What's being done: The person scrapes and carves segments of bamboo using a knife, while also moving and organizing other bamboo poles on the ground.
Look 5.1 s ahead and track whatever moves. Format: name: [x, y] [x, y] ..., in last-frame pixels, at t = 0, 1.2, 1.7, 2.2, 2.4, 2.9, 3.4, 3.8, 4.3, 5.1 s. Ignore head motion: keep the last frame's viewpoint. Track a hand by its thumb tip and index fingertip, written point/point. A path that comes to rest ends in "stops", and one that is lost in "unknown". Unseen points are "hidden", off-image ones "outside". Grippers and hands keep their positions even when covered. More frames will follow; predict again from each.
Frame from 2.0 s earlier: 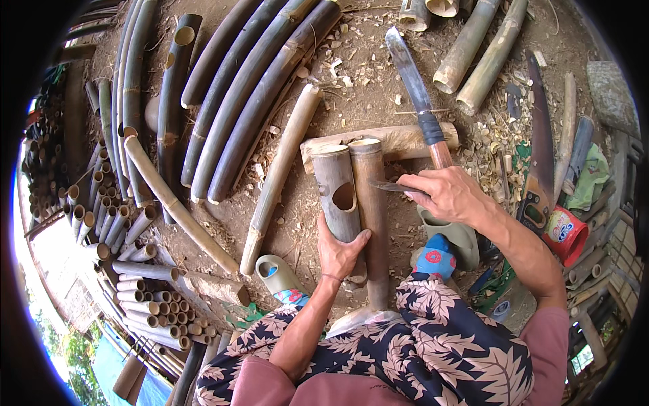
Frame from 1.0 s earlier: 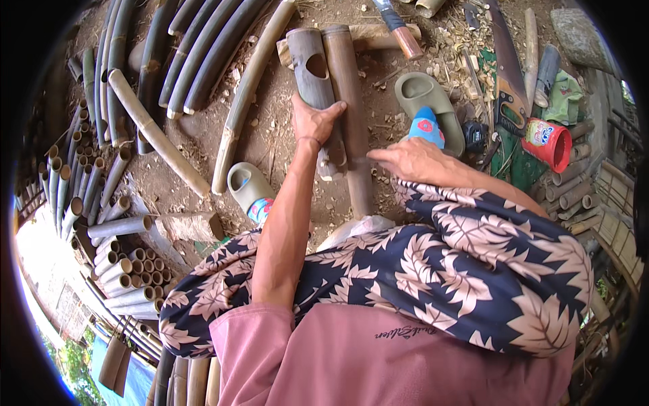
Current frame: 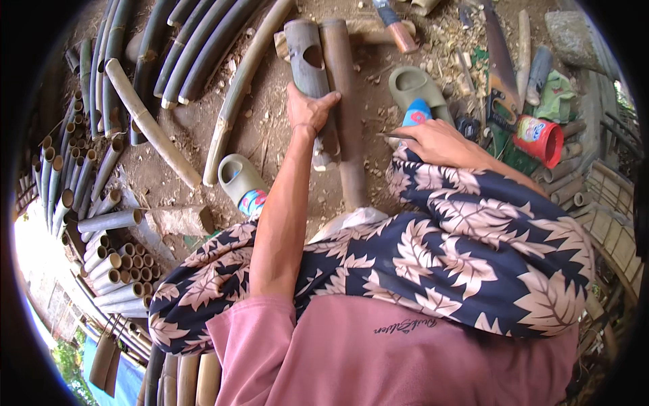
gray bamboo tube with oval holes: [311, 86] [213, 80] stops
brown bamboo tube: [347, 110] [335, 105] [344, 112] [349, 103] [348, 95] [346, 114] [350, 110] [344, 77] stops
machete with orange wooden handle: [387, 15] hidden hidden [474, 46] [468, 48] stops
left hand: [335, 94]/[297, 84] [349, 119]/[336, 115] [360, 124]/[334, 115] [352, 61]/[308, 41] [353, 60]/[313, 39] [355, 63]/[318, 52] [360, 77]/[336, 73] [347, 78]/[327, 76] [232, 133]/[213, 130] [320, 27]/outside
right hand: [405, 138]/[396, 128] [575, 196]/[576, 195] [566, 197]/[569, 195] [475, 86]/[489, 77] [469, 107]/[484, 93] [373, 211]/[383, 199] [373, 196]/[381, 188] [369, 198]/[372, 193] [475, 72]/[484, 59] [443, 46]/[432, 28]

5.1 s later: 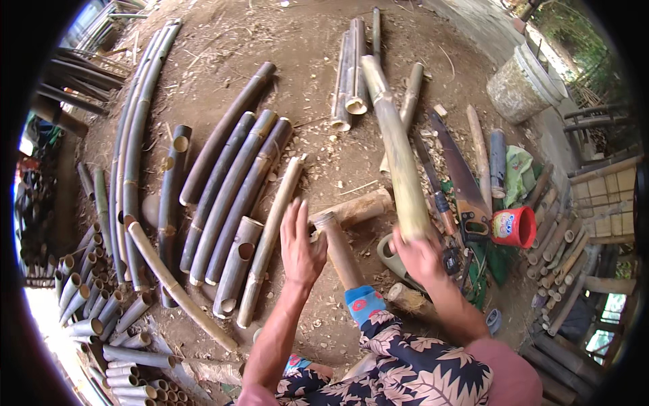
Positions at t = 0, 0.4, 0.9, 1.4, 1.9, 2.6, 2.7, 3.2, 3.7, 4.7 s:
machete with orange wooden handle: [434, 185] [434, 185] [436, 176] [465, 190] [461, 190] [397, 242] [423, 225] [405, 208] [274, 209] [286, 249]
pale green bamboo pole: [399, 157] [324, 190] [289, 216] [244, 294] [273, 275] [281, 275] [269, 278] [223, 219] [229, 221] [229, 221]
thick wooden club: [416, 303] [416, 303] [416, 303] [416, 303] [416, 303] [416, 303] [416, 303] [416, 303] [424, 308] [363, 230]
left hand: [321, 233]/[303, 203] [316, 244]/[308, 211] [317, 255]/[301, 237] [259, 300]/[236, 272] [283, 330]/[254, 286] [297, 325]/[265, 283] [283, 305]/[257, 267] [239, 231]/[219, 220] [274, 250]/[266, 246] [283, 256]/[260, 262]
right hand: [415, 232]/[404, 217] [457, 211]/[450, 193] [445, 208]/[454, 187] [454, 227]/[454, 210] [455, 226]/[448, 213] [417, 237]/[418, 230] [439, 226]/[440, 220] [414, 235]/[414, 202] [427, 322]/[438, 299] [388, 251]/[383, 203]

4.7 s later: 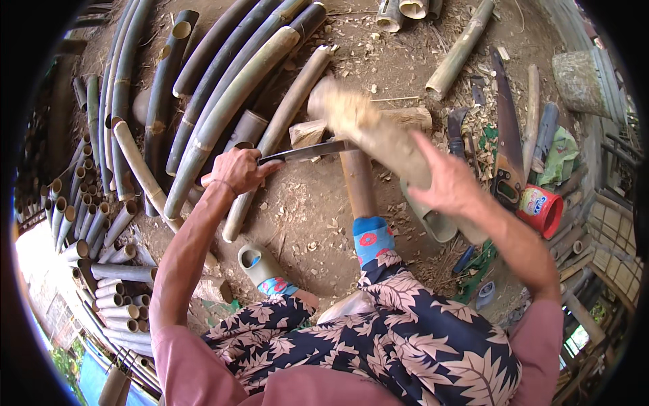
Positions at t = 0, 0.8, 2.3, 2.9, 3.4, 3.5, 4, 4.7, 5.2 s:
machete with orange wooden handle: [287, 155] [291, 161] [302, 192] [303, 188] [299, 185] [301, 184] [290, 162] [293, 148] [293, 150]
thick wooden club: [398, 152] [394, 157] [405, 184] [404, 253] [404, 213] [399, 271] [406, 264] [464, 152] [400, 150]
left hand: [282, 164]/[253, 169] [279, 167]/[254, 167] [272, 202]/[270, 197] [273, 199]/[269, 193] [273, 197]/[269, 191] [273, 198]/[268, 190] [278, 178]/[265, 175] [279, 163]/[253, 166] [281, 160]/[254, 165]
right hand: [416, 186]/[424, 124] [413, 191]/[420, 137] [424, 193]/[412, 172] [421, 226]/[406, 215] [439, 215]/[424, 188] [428, 236]/[410, 220] [442, 273]/[432, 234] [466, 212]/[469, 167] [424, 197]/[436, 136]

